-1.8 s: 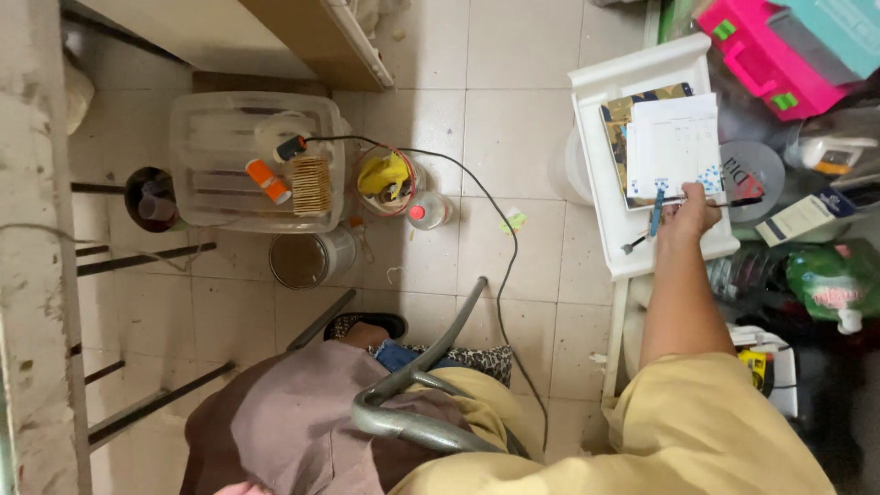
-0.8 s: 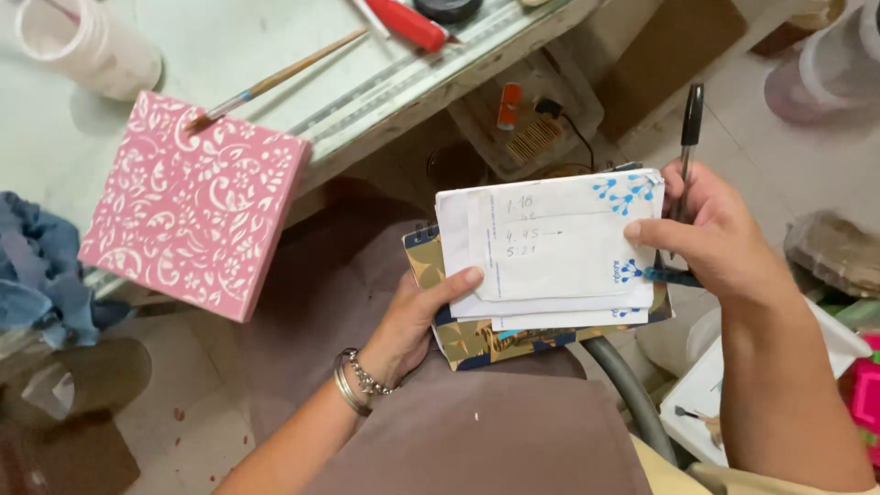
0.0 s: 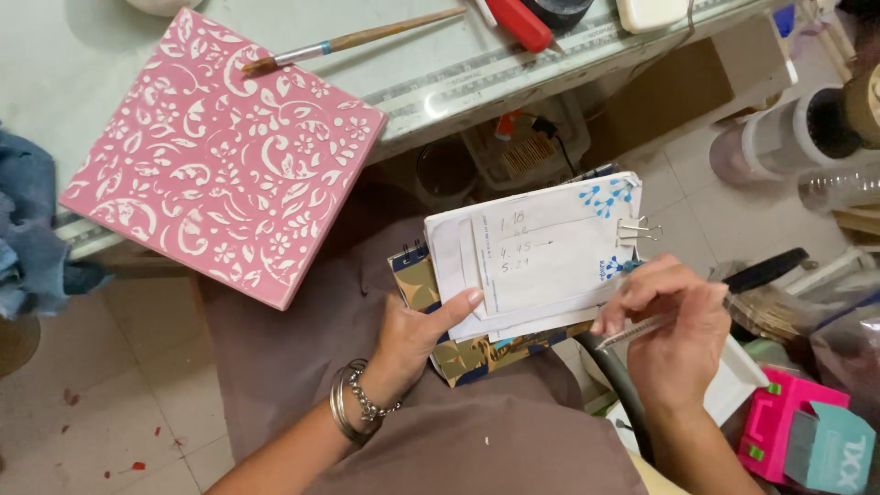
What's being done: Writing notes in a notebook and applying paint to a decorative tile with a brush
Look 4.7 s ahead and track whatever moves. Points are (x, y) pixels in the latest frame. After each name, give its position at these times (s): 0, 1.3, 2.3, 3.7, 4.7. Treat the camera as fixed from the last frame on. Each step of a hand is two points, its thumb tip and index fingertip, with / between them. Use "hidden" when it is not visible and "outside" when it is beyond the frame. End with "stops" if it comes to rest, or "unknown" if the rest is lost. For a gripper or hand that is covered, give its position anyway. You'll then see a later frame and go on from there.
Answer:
black-capped ballpoint pen: (701, 300) (581, 345) (580, 348) (592, 346) (594, 341)
right hand: (712, 292)/(632, 307) (527, 308)/(532, 303) (517, 312)/(522, 307) (536, 308)/(541, 306) (537, 304)/(541, 300)

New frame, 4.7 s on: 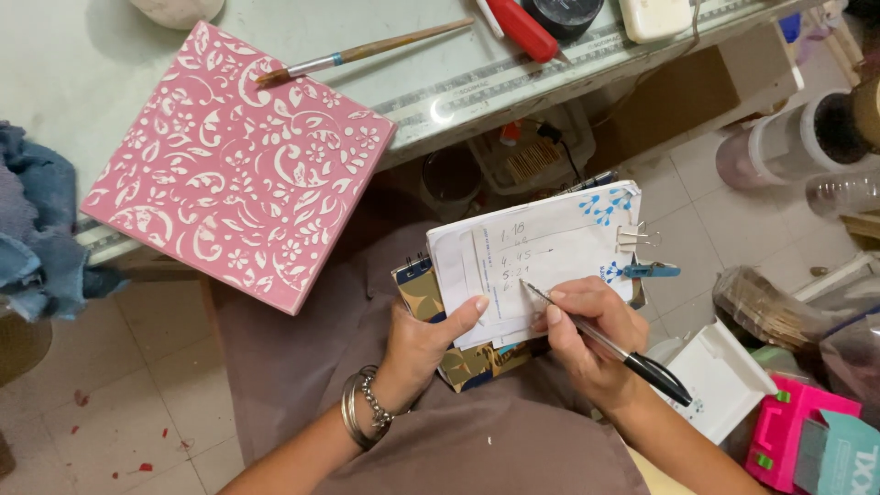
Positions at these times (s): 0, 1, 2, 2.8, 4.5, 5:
notebook with clipped white papers: (525, 275) (525, 274) (521, 270) (672, 287) (848, 389) hidden
black-capped ballpoint pen: (608, 344) (615, 345) (620, 351) (738, 365) hidden hidden
left hand: (496, 303)/(469, 268) (497, 303)/(468, 266) (493, 304)/(464, 267) (601, 282)/(582, 249) (512, 371)/(515, 349) (320, 372)/(327, 343)
right hand: (550, 307)/(554, 302) (558, 307)/(558, 302) (565, 308)/(566, 306) (713, 345)/(698, 317) unknown

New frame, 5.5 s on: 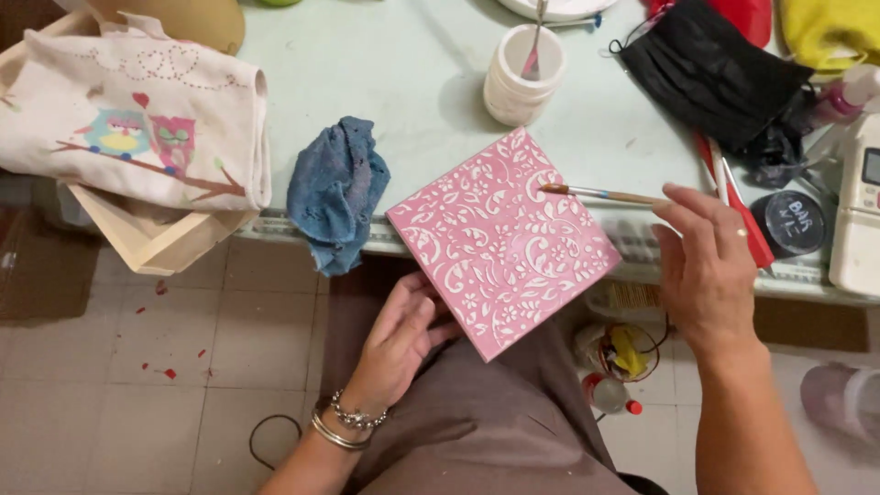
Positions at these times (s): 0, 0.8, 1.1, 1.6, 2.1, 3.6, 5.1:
pink tile with white floral pattern: (503, 242) (513, 263) (513, 264) (513, 263) (515, 263) (512, 262) (516, 255)
wooden-handled paintbrush: (633, 198) (696, 293) (676, 336) (662, 317) (613, 343) (614, 291) (630, 234)
left hand: (430, 309)/(441, 283) (453, 317)/(461, 293) (455, 322)/(461, 296) (453, 319)/(460, 295) (452, 318)/(460, 301) (452, 315)/(461, 298) (445, 307)/(458, 295)
right hand: (665, 228)/(662, 214) (642, 256)/(659, 212) (621, 256)/(633, 244) (579, 240)/(581, 225) (531, 261)/(533, 252) (532, 217)/(529, 211) (528, 188)/(527, 191)

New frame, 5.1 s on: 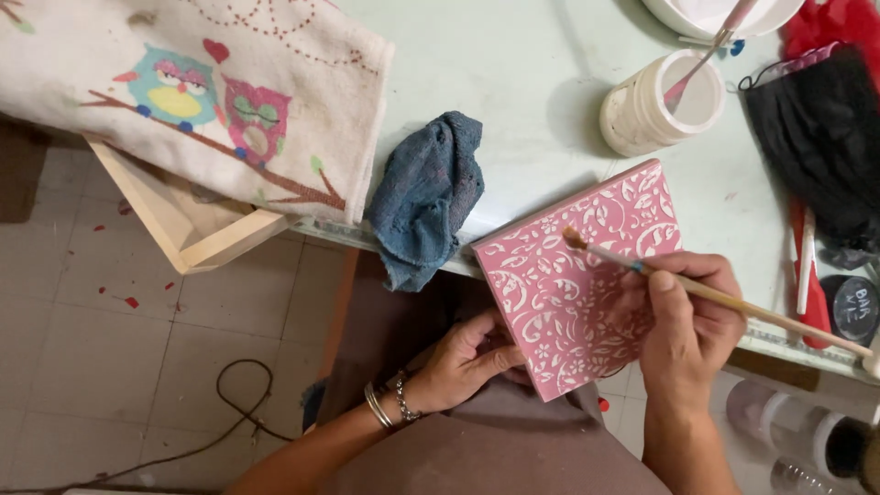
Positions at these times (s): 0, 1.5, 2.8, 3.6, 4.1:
wooden-handled paintbrush: (715, 296) (647, 312) (640, 325) (664, 349) (677, 356)
right hand: (660, 274)/(651, 268) (590, 295)/(585, 292) (581, 295)/(582, 288) (588, 320)/(585, 318) (604, 324)/(604, 320)

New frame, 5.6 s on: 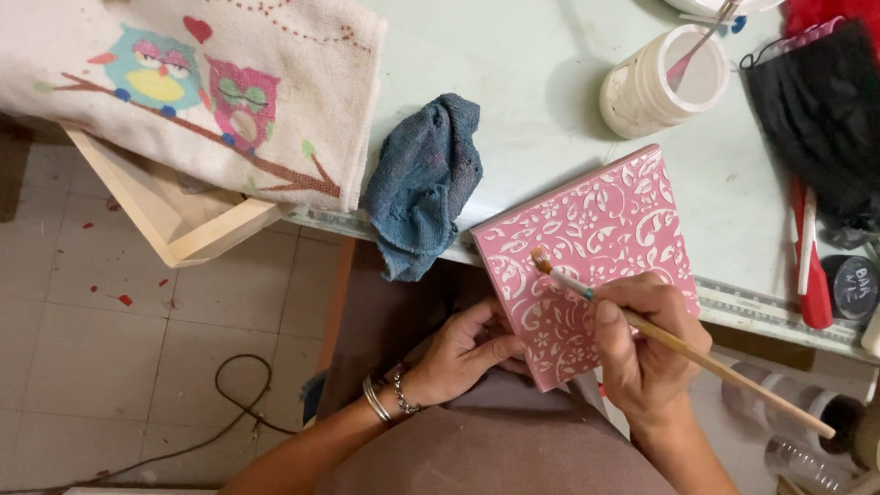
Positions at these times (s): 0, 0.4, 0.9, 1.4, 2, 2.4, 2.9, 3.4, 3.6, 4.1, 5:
wooden-handled paintbrush: (682, 346) (704, 362) (707, 351) (700, 343) (717, 337) (718, 338) (713, 348) (719, 347) (732, 354) (745, 338) (762, 334)
right hand: (617, 307)/(614, 299) (628, 311)/(626, 305) (630, 302)/(627, 297) (626, 301)/(627, 290) (626, 287)/(626, 281) (633, 285)/(631, 282) (644, 292)/(647, 290) (659, 290)/(656, 283) (660, 292)/(660, 285) (680, 288)/(675, 280) (700, 276)/(692, 271)

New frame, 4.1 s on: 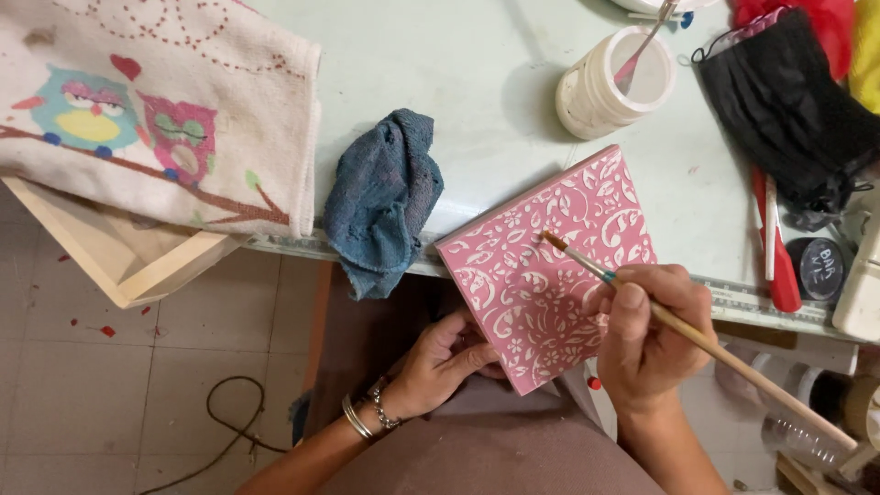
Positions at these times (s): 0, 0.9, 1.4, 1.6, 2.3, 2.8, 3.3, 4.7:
wooden-handled paintbrush: (697, 338) (714, 332) (710, 339) (717, 336) (735, 315) (751, 311) (749, 312) (758, 87)
right hand: (633, 292)/(630, 284) (653, 279)/(646, 273) (648, 290)/(641, 284) (651, 291)/(648, 290) (670, 268)/(665, 266) (687, 267)/(679, 270) (695, 263)/(682, 269) (709, 69)/(712, 72)

